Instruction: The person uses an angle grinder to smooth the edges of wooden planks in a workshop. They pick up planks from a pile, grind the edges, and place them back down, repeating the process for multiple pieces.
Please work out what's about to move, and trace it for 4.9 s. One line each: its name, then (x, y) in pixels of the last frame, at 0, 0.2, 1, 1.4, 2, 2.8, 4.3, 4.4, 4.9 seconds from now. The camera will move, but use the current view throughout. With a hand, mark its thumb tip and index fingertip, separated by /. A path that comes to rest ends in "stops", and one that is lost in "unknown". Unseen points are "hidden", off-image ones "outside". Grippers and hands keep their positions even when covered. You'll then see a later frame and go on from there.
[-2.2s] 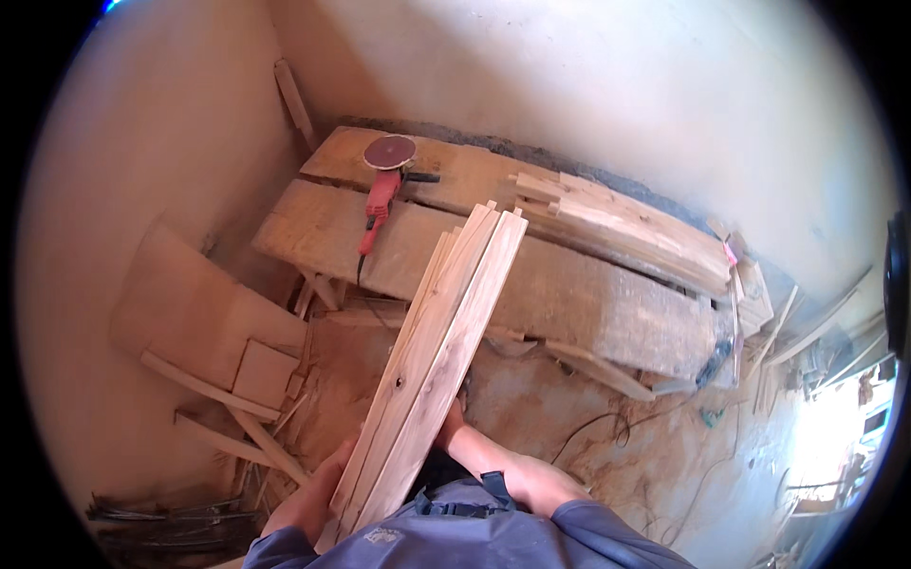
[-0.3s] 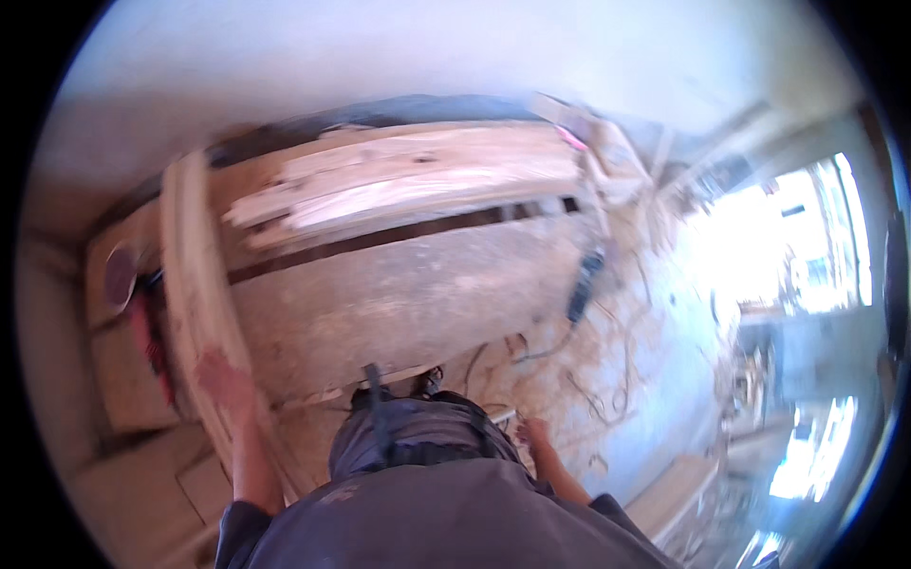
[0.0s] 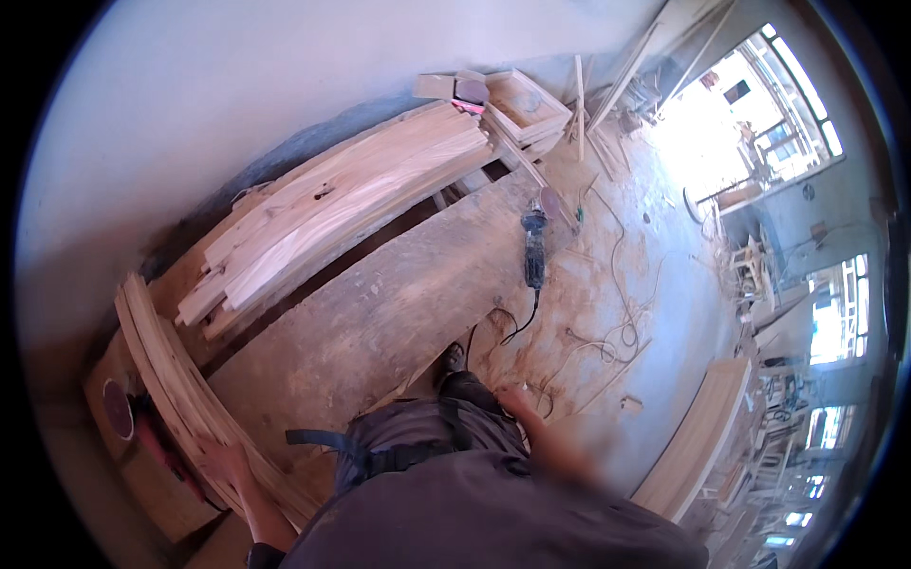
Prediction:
bundle of wooden planks: (182, 405) (541, 206) stops
wooden plank with mortise slot: hidden (209, 388) (472, 269) (488, 250) (509, 245) (551, 208) (524, 226) stops
dark angle grinder with orange disc: (534, 246) (534, 246) (552, 240) (603, 308) (630, 283) (642, 199) (628, 211) stops
left hand: (226, 448)/(193, 439) (261, 443)/(232, 435) (443, 362)/(441, 348) (442, 279)/(437, 273) (465, 283)/(459, 262) (624, 203)/(629, 222) (524, 244)/(522, 231) stops
right hand: (492, 393)/(494, 394) (512, 348)/(517, 350) (536, 271)/(552, 265) (587, 342)/(590, 338) (615, 318)/(616, 315) (643, 222)/(627, 232) (624, 243)/(618, 245) stops

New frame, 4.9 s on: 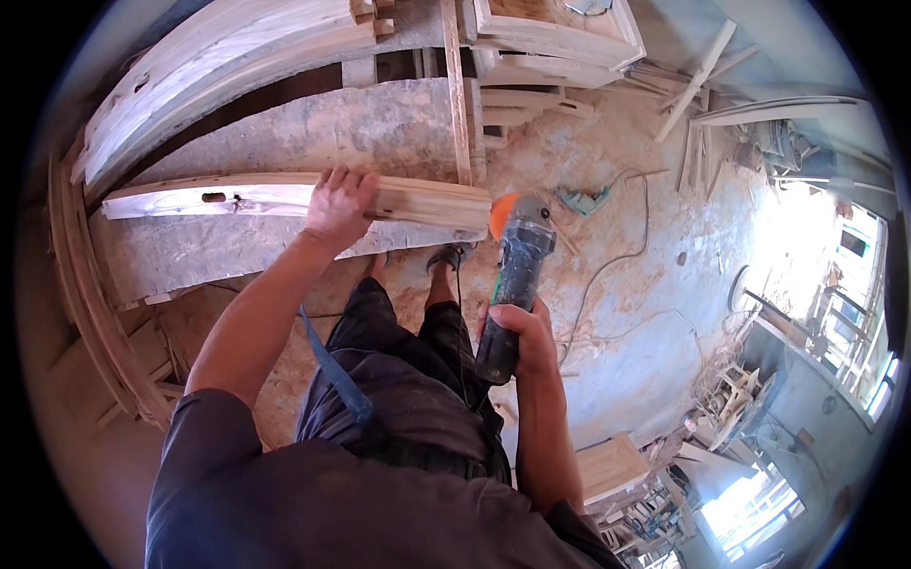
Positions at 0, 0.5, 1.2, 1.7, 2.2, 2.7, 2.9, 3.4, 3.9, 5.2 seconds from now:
wooden plank with mortise slot: (292, 196) (294, 195) (299, 177) (300, 175) (303, 177) (314, 157) (310, 160) (318, 189) (315, 186) (309, 164)
dark angle grinder with orange disc: (515, 282) (515, 290) (521, 270) (529, 270) (528, 263) (549, 271) (543, 281) (536, 260) (526, 255) (534, 243)
left hand: (361, 206)/(373, 175) (360, 204)/(374, 177) (354, 217)/(372, 179) (356, 220)/(373, 181) (357, 220)/(377, 177) (339, 189)/(354, 137) (293, 189)/(308, 138) (298, 221)/(311, 164) (301, 218)/(316, 159) (295, 192)/(316, 145)
right hand: (500, 312)/(493, 305) (499, 321)/(496, 310) (503, 310)/(500, 288) (513, 309)/(510, 289) (516, 298)/(512, 273) (536, 294)/(524, 287) (525, 309)/(517, 296) (516, 292)/(517, 272) (502, 284)/(507, 268) (512, 273)/(514, 246)

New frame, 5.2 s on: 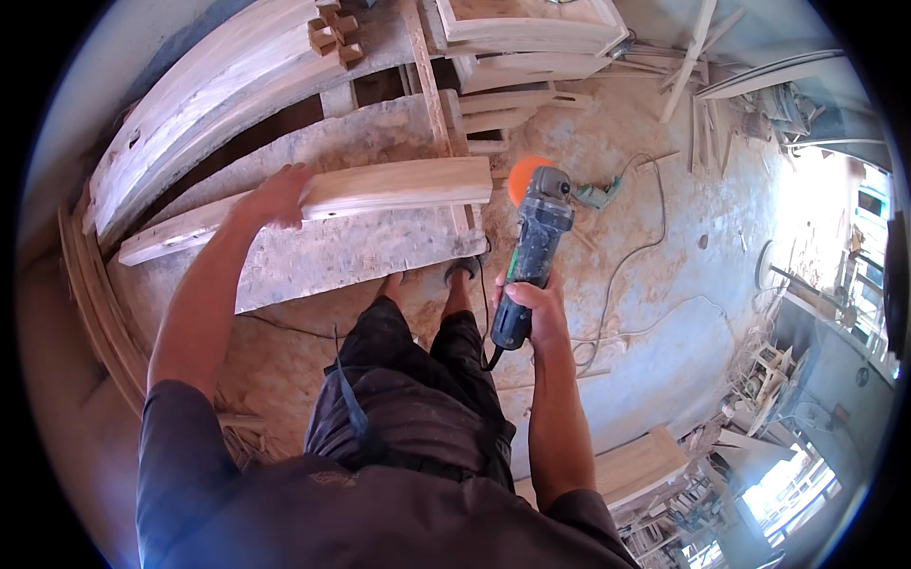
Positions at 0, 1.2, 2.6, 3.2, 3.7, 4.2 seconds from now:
wooden plank with mortise slot: (302, 198) (301, 214) (299, 219) (308, 235) stops
dark angle grinder with orange disc: (532, 253) (590, 355) (571, 333) (535, 258) stops
left hand: (295, 225)/(310, 177) (221, 202)/(230, 215) (260, 247)/(253, 222) (363, 219)/(366, 196) stops
right hand: (512, 287)/(513, 257) (580, 373)/(576, 347) (551, 359)/(548, 331) (516, 283)/(521, 270) stops

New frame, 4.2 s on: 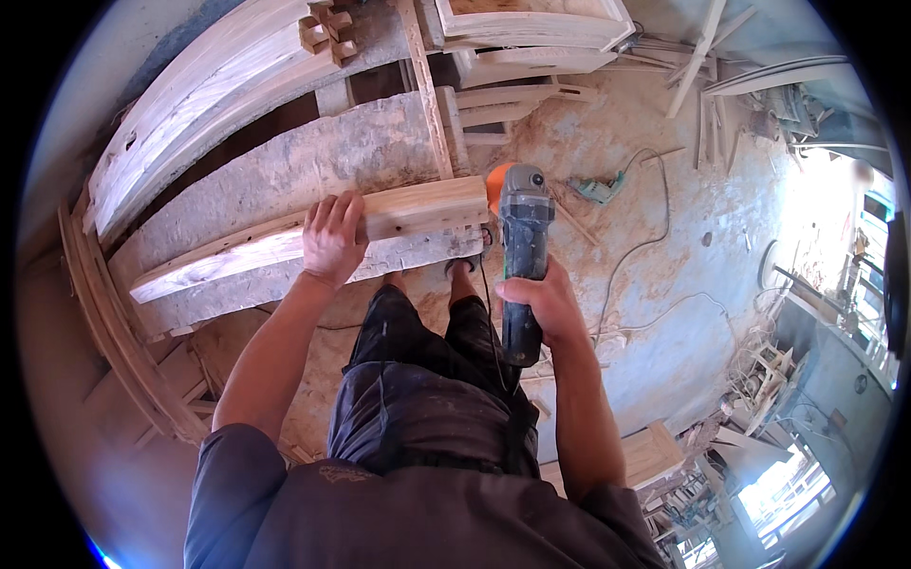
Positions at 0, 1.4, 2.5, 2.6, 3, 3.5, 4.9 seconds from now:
wooden plank with mortise slot: (306, 233) (297, 208) (299, 187) (300, 193) (295, 200) (290, 209) (287, 194)
dark angle grinder with orange disc: (524, 259) (514, 237) (531, 279) (531, 279) (518, 260) (511, 266) (525, 259)
left hand: (356, 220)/(358, 199) (346, 230)/(355, 190) (348, 198)/(354, 153) (346, 198)/(354, 155) (360, 213)/(368, 164) (368, 218)/(373, 170) (348, 207)/(355, 166)
right hand: (505, 286)/(515, 268) (491, 269)/(501, 243) (507, 308)/(516, 288) (508, 309)/(516, 290) (490, 289)/(501, 269) (482, 291)/(492, 280) (498, 289)/(510, 264)

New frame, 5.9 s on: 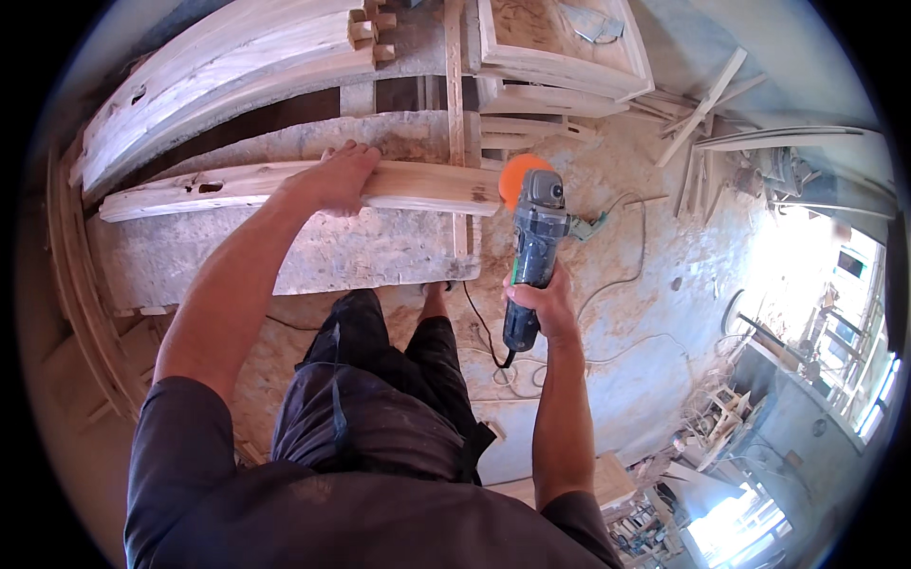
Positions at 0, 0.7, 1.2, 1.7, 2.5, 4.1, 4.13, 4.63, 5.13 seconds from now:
wooden plank with mortise slot: (296, 182) (298, 194) (298, 199) (286, 193) (221, 112) (210, 80) stops
knotty wooden plank: hidden hidden hidden hidden hidden (71, 337) (71, 337) (64, 287) (61, 321)
dark angle grinder with orange disc: (532, 256) (551, 257) (519, 290) (553, 375) (560, 366) hidden hidden (310, 439) (298, 419)
left hand: (349, 203)/(369, 167) (354, 207)/(371, 174) (357, 206)/(371, 180) (314, 208)/(330, 168) (154, 138)/(156, 117) (136, 345)/(120, 341) (129, 340)/(113, 336) (91, 295)/(83, 293) (89, 361)/(89, 340)
right hand: (512, 290)/(520, 260) (529, 279)/(538, 264) (494, 310)/(501, 299) (545, 385)/(539, 382) (563, 361)/(548, 357) (386, 340)/(378, 348) (373, 340)/(365, 348) (275, 371)/(273, 374) (298, 417)/(292, 412)

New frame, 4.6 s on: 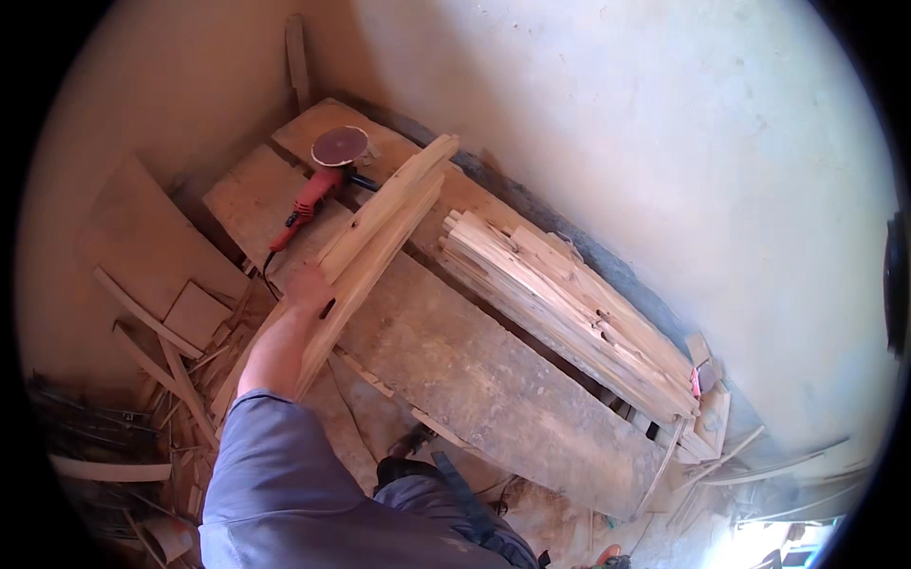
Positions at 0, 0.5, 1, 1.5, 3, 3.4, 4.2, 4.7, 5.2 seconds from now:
knotty wooden plank: (342, 249) (369, 304) (531, 456) (597, 475) (631, 464) (633, 464) (633, 464) stops
dark angle grinder with orange disc: (615, 562) (552, 564) outside outside (659, 510) (660, 513) (656, 524) (651, 512) (657, 510)
left hand: (327, 288)/(313, 266) (311, 358)/(323, 339) (427, 495)/(425, 464) (520, 456)/(542, 436) (609, 482)/(616, 461) (611, 485)/(619, 464) (604, 481)/(622, 458) (607, 471)/(615, 450) (606, 471)/(613, 451)
right hand: (593, 531)/(577, 533) (557, 562)/(544, 560) outside outside (653, 516)/(653, 513) (654, 520)/(654, 516) (649, 530)/(649, 526) (643, 520)/(644, 513) (649, 519)/(649, 514)

